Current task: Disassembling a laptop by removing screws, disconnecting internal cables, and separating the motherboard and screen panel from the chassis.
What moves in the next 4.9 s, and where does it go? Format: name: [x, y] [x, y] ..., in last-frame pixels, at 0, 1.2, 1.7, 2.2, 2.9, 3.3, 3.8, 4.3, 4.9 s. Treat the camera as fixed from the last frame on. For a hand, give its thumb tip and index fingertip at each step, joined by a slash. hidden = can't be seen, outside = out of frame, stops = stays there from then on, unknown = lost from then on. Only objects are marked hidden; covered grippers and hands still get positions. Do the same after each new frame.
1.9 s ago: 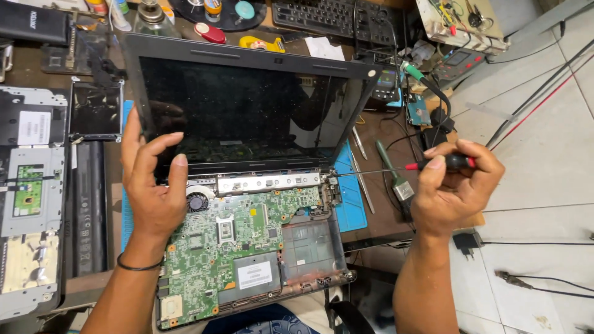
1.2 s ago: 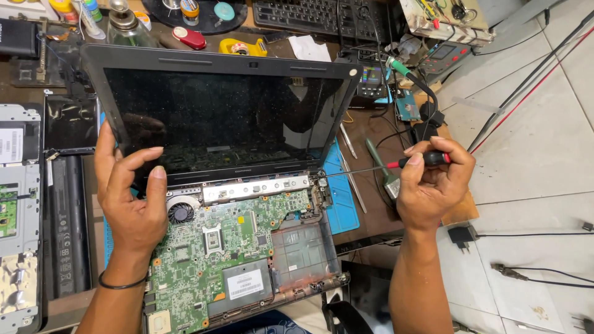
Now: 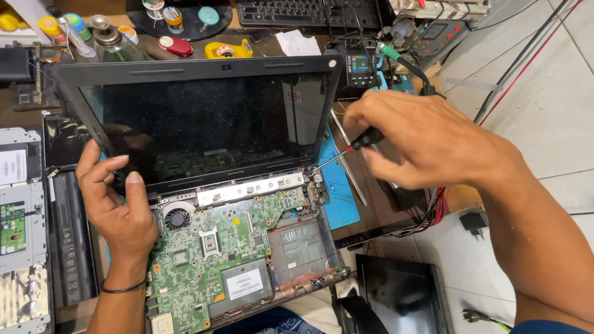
red and black screwdriver: [349, 150] [343, 153] [360, 149] [309, 140] [263, 153] [388, 164] [371, 173] stops
laptop screen panel: [204, 123] [204, 128] [208, 127] [211, 123] [213, 120] [204, 128] [205, 128] [209, 130] [210, 144]
left hand: [130, 176]/[125, 162] [121, 181]/[119, 173] [128, 182]/[133, 175] [140, 189]/[149, 175] [149, 180]/[147, 169] [122, 185]/[109, 160] [120, 181]/[104, 165] [101, 164]/[69, 138] [86, 172]/[65, 153]
right hand: [372, 154]/[358, 131] [348, 151]/[352, 126] [375, 135]/[373, 125] [339, 124]/[346, 117] [297, 134]/[302, 128] [429, 197]/[428, 184] [376, 201]/[377, 190] [343, 180]/[342, 160] [337, 128]/[326, 139]

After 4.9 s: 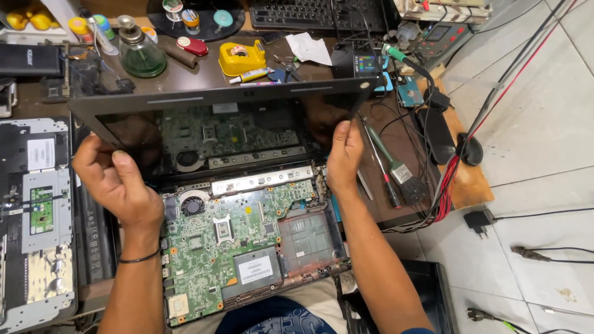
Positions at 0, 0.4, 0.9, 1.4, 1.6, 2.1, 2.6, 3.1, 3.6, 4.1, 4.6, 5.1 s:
laptop screen panel: [227, 135] [246, 122] [246, 110] [233, 110] [233, 109] [232, 110] [233, 109] [231, 110] [236, 109] stops
green motherboard with fan: [224, 234] [224, 234] [224, 234] [224, 234] [224, 234] [220, 237] [223, 232] [257, 185] [223, 191] [210, 213] [229, 269] [241, 251]
left hand: [116, 156]/[98, 138] [120, 147]/[102, 127] [116, 122]/[104, 98] [116, 127]/[109, 103] [117, 127]/[109, 103] [116, 128]/[111, 104] [117, 129]/[111, 104] [114, 129]/[108, 102] [123, 126]/[109, 102] [148, 131]/[112, 99] [141, 128]/[112, 103] [140, 127]/[113, 106]
right hand: [346, 123]/[335, 134] [351, 122]/[338, 125] [347, 116]/[336, 129] [261, 260]/[240, 201] [258, 255]/[243, 206] [254, 254]/[233, 207] [259, 246]/[239, 200] [318, 176]/[332, 189] [279, 167]/[303, 178] [262, 170]/[292, 179] [282, 241]/[283, 249] [285, 238]/[276, 219]

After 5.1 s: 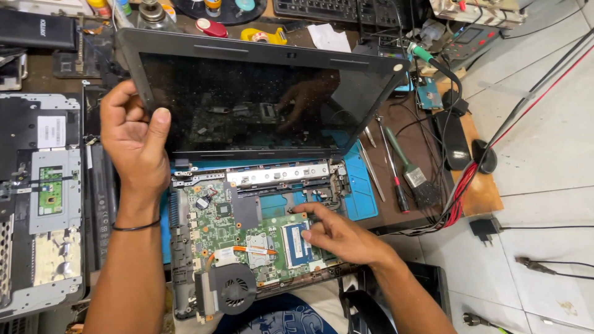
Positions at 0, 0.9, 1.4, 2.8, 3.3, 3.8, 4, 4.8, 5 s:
laptop screen panel: [265, 99] [260, 104] [255, 103] [247, 101] [241, 103] [229, 110] [233, 115] [239, 110] [235, 108]
left hand: [164, 110]/[136, 85] [161, 108]/[138, 92] [164, 101]/[140, 84] [146, 100]/[133, 89] [137, 99]/[128, 95] [129, 115]/[129, 96] [138, 111]/[147, 96] [135, 105]/[124, 97] [131, 104]/[121, 100]
right hand: [303, 234]/[292, 214] [395, 185]/[402, 183] [359, 158]/[360, 141] [359, 139]/[354, 151] [347, 174]/[345, 156] [346, 176]/[341, 169] [346, 177]/[341, 172] [346, 185]/[347, 188] [345, 191]/[346, 194]

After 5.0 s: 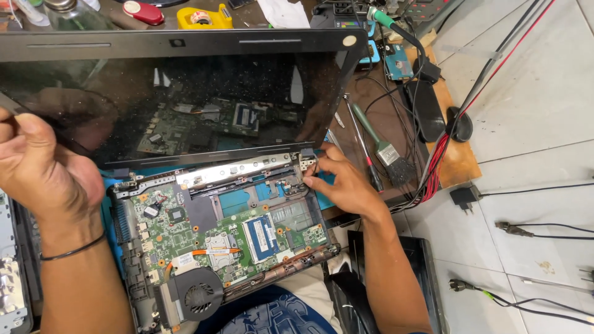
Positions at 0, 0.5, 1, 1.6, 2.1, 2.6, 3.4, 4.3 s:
left hand: [27, 113]/[14, 109] [3, 123]/outside [12, 123]/[3, 115] [27, 122]/[17, 106] [27, 122]/[15, 107] [9, 124]/outside [9, 126]/[1, 117] outside
right hand: [306, 179]/[309, 182] [293, 179]/[294, 179] [298, 183]/[298, 180] [294, 183]/[300, 185] [294, 182]/[299, 187] [286, 180]/[281, 177] [269, 189]/[267, 180] [280, 184]/[282, 183]

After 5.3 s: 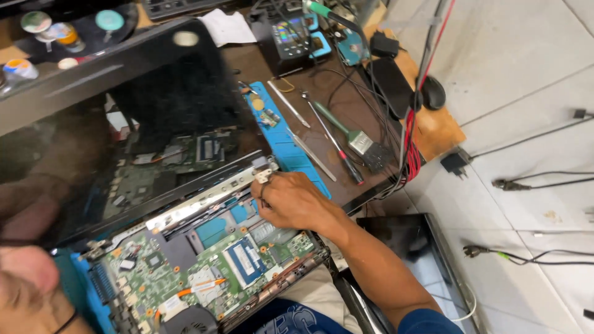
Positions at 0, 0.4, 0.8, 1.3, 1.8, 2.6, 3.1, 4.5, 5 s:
laptop screen panel: hidden hidden [78, 113] [140, 187] outside outside outside outside outside
right hand: [267, 203]/[263, 199] [267, 208]/[262, 153] [290, 158]/[278, 110] [265, 149]/[240, 124] [22, 285]/[24, 198] [312, 177]/[292, 154] [315, 192]/[302, 175] [291, 248]/[286, 222] [259, 295]/[249, 244]

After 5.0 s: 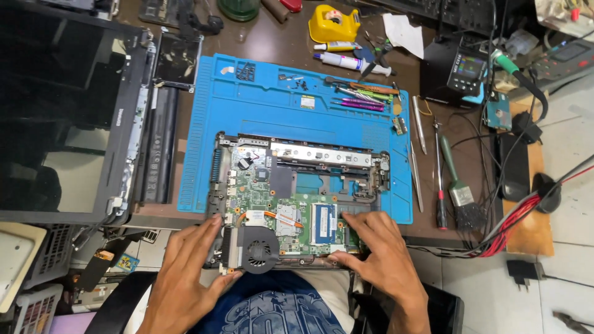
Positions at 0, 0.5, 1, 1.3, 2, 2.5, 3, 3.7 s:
green motherboard with fan: [282, 212] [281, 211] [282, 209] [295, 183] [302, 140] [156, 97] [153, 106] [279, 150]
laptop bottom chassis: [295, 197] [295, 197] [295, 197] [295, 197] [295, 197] [297, 207] [304, 172] [320, 166]
left hand: [240, 275]/[219, 216] [243, 282]/[217, 213] [223, 260]/[211, 214] [235, 201]/[207, 151] [242, 132]/[231, 93] [88, 145]/[62, 98] [83, 149]/[58, 105] [237, 150]/[223, 121]
right hand: [333, 257]/[344, 212] [327, 257]/[341, 206] [323, 260]/[343, 209] [336, 235]/[364, 179] [367, 163]/[386, 134] [326, 263]/[306, 236] [340, 218]/[317, 202] [439, 205]/[440, 203]

